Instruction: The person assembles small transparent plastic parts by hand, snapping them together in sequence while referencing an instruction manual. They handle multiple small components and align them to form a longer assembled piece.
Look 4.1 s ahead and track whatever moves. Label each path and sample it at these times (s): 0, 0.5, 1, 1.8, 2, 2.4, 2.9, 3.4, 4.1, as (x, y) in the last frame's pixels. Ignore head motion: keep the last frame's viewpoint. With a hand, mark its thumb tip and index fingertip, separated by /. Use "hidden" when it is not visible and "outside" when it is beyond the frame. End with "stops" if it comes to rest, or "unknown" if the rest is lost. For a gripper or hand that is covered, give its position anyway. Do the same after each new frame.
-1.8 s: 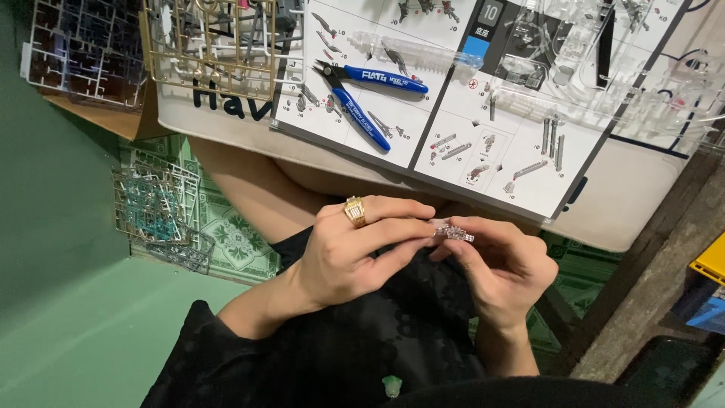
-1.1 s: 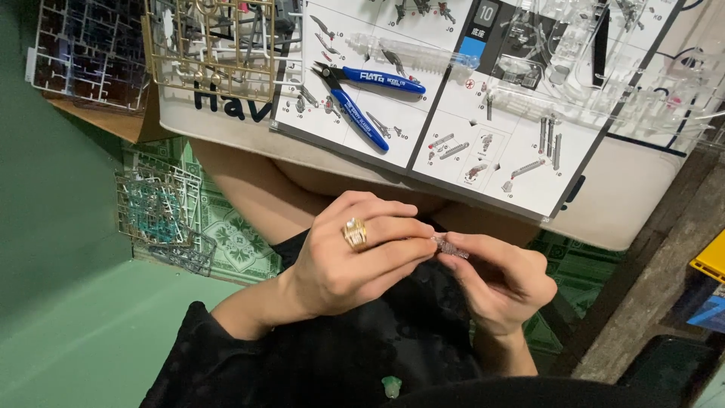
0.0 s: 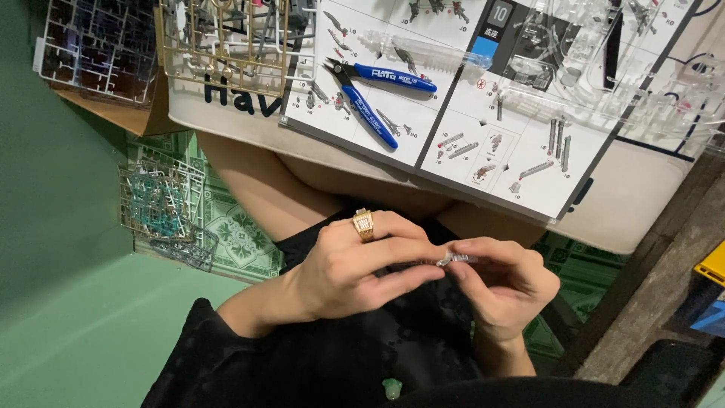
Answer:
long clear plastic model part: (442, 261) (416, 250) (420, 261) (436, 261) (435, 262) (423, 257) (442, 247) (427, 224) (428, 198)
left hand: (435, 271)/(437, 251) (431, 268)/(431, 250) (431, 276)/(441, 248) (430, 274)/(441, 249) (431, 272)/(438, 252) (433, 283)/(435, 245) (428, 245)/(433, 239) (417, 223)/(416, 215) (416, 191)/(416, 188)
right hand: (451, 265)/(467, 246) (453, 258)/(462, 240) (461, 264)/(469, 253) (459, 265)/(469, 254) (458, 267)/(468, 256) (465, 257)/(473, 246) (444, 250)/(455, 239) (433, 234)/(444, 220) (427, 202)/(432, 192)

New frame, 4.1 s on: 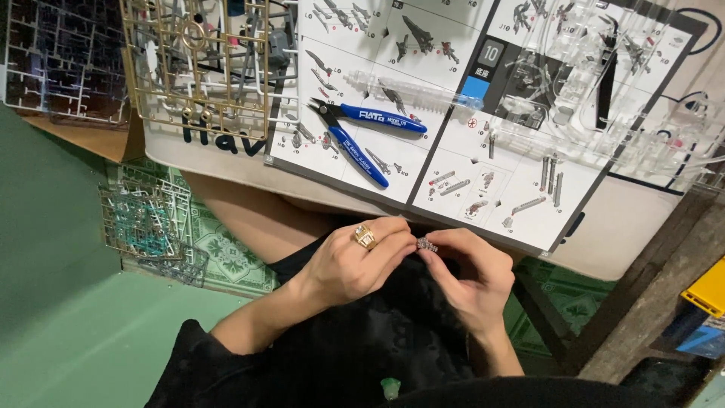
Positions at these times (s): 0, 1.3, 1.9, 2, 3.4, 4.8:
long clear plastic model part: (424, 244) (429, 257) (421, 280) (421, 282) (437, 311) (431, 325)
left hand: (412, 240)/(412, 235) (434, 264)/(439, 241) (433, 290)/(433, 269) (432, 291)/(430, 272) (420, 313)/(420, 308) (425, 335)/(424, 328)
right hand: (423, 244)/(428, 234) (455, 259)/(456, 248) (455, 276)/(456, 266) (455, 278)/(457, 269) (442, 319)/(458, 301) (442, 330)/(457, 320)

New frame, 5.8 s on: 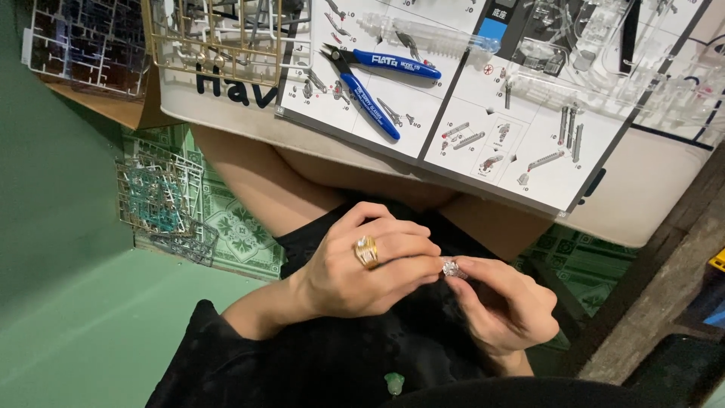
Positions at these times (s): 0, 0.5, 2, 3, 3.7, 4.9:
long clear plastic model part: (449, 267) (448, 272) (436, 239) (424, 224) (422, 222) (422, 228)
left hand: (435, 271)/(437, 263) (436, 277)/(434, 272) (421, 241)/(420, 234) (399, 215)/(414, 203) (396, 215)/(408, 202) (413, 228)/(415, 216)
right hand: (449, 275)/(467, 260) (453, 281)/(469, 265) (444, 254)/(452, 232) (444, 237)/(451, 218) stops

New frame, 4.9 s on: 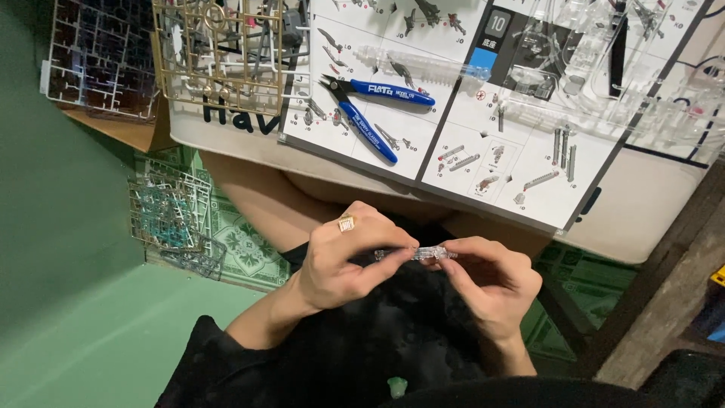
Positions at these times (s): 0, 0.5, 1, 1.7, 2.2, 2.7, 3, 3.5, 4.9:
long clear plastic model part: (417, 254) (436, 259) (437, 264) (436, 270) (434, 253) (433, 236) (433, 237) (435, 243) (444, 281)
left hand: (407, 255)/(408, 245) (414, 265)/(427, 258) (419, 271)/(426, 268) (423, 276)/(426, 274) (422, 257)/(423, 251) (421, 240)/(422, 229) (421, 238)/(422, 228) (424, 248)/(426, 242) (437, 292)/(436, 284)
right hand: (441, 264)/(449, 243) (445, 269)/(454, 247) (442, 275)/(454, 257) (438, 282)/(450, 265) (437, 269)/(446, 251) (437, 254)/(443, 236) (438, 254)/(445, 235) (440, 260)/(448, 243) (450, 294)/(457, 279)

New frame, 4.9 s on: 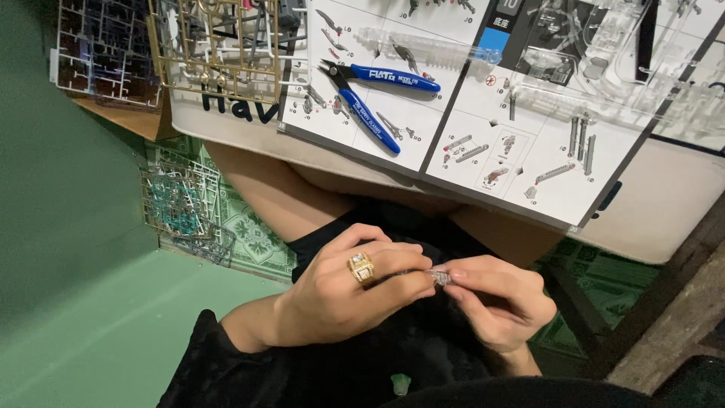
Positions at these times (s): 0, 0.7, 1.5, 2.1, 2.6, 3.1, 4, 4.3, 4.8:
long clear plastic model part: (438, 277) (431, 294) (427, 292) (433, 281) (437, 280) (417, 279) (339, 225) (351, 226) (359, 251)
left hand: (429, 288)/(427, 280) (420, 304)/(428, 283) (418, 303)/(431, 280) (415, 282)/(416, 270) (418, 289)/(419, 279) (419, 298)/(431, 269) (352, 231)/(349, 221) (359, 233)/(363, 220) (373, 257)/(374, 244)
right hand: (446, 289)/(454, 274) (446, 300)/(456, 290) (442, 297)/(452, 286) (438, 290)/(450, 278) (451, 286)/(458, 275) (469, 275)/(473, 270) (445, 205)/(433, 182) (437, 166)/(455, 165) (436, 187)/(444, 179)

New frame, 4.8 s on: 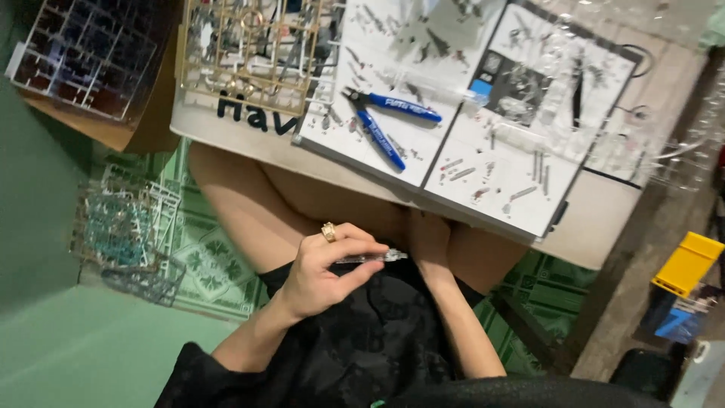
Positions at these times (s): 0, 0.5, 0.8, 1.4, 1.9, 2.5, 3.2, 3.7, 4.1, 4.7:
long clear plastic model part: (369, 257) (379, 268) (388, 276) (395, 290) (404, 285) (404, 282) (433, 204) (441, 244) (405, 239) (406, 226)
left hand: (382, 262)/(383, 250) (390, 270)/(389, 259) (394, 276)/(393, 270) (401, 294)/(408, 280) (389, 290)/(401, 280) (382, 267)/(398, 250) (422, 215)/(448, 192) (470, 250)/(471, 238) (428, 249)/(430, 247) (427, 238)/(432, 234)
right hand: (400, 220)/(405, 214) (401, 218)/(409, 217) (411, 251)/(407, 243) (429, 293)/(418, 295) (418, 291)/(417, 307) (427, 267)/(420, 269) (501, 238)/(507, 194) (485, 263)/(510, 187) (441, 262)/(445, 233) (437, 248)/(439, 235)

